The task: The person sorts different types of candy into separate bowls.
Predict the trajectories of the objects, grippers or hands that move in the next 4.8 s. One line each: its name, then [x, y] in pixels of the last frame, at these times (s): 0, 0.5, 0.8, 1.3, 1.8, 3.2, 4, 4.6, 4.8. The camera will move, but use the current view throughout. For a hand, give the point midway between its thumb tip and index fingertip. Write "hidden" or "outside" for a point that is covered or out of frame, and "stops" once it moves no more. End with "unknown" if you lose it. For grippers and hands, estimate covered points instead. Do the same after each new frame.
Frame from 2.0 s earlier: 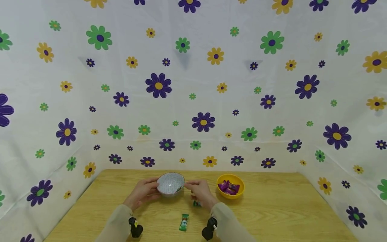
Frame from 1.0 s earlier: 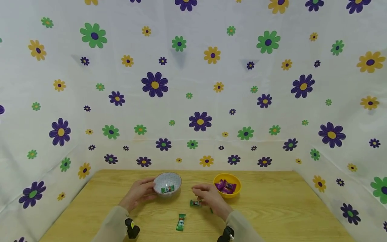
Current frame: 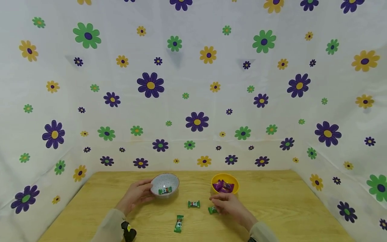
green wrapped candy: [213, 210] [213, 210] [214, 209] [215, 210] [214, 210] [195, 202] [178, 190] [168, 185] [166, 185]
right hand: [204, 193] [209, 200] [208, 204] [209, 206] [207, 208] [190, 200] [174, 188] [166, 184] [164, 183]

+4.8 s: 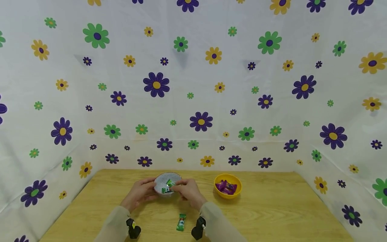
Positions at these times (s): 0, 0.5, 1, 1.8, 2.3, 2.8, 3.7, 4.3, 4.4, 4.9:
right hand: [168, 182] [168, 181] [174, 181] [191, 192] [191, 197] [190, 199] [191, 199] [191, 198] [191, 197] [186, 195]

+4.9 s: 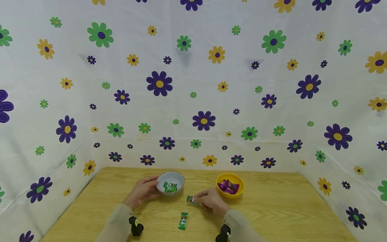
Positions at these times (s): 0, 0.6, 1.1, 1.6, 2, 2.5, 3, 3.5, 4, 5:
green wrapped candy: [192, 199] [187, 194] [184, 186] [180, 179] [174, 186] stops
green wrapped candy: [183, 220] [183, 220] [183, 220] [183, 220] [183, 220] [183, 220] [183, 220] [183, 220] [183, 222] [180, 212]
right hand: [188, 194] [183, 188] [180, 181] [177, 175] [177, 175] [177, 178] [177, 192] [177, 204] [177, 212] [178, 207]

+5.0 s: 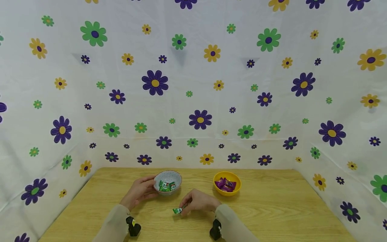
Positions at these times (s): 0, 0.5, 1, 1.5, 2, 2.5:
green wrapped candy: [178, 210] [177, 204] [177, 196] [174, 184] [172, 178] [169, 176]
right hand: [176, 206] [174, 200] [173, 193] [171, 181] [168, 176] [166, 175]

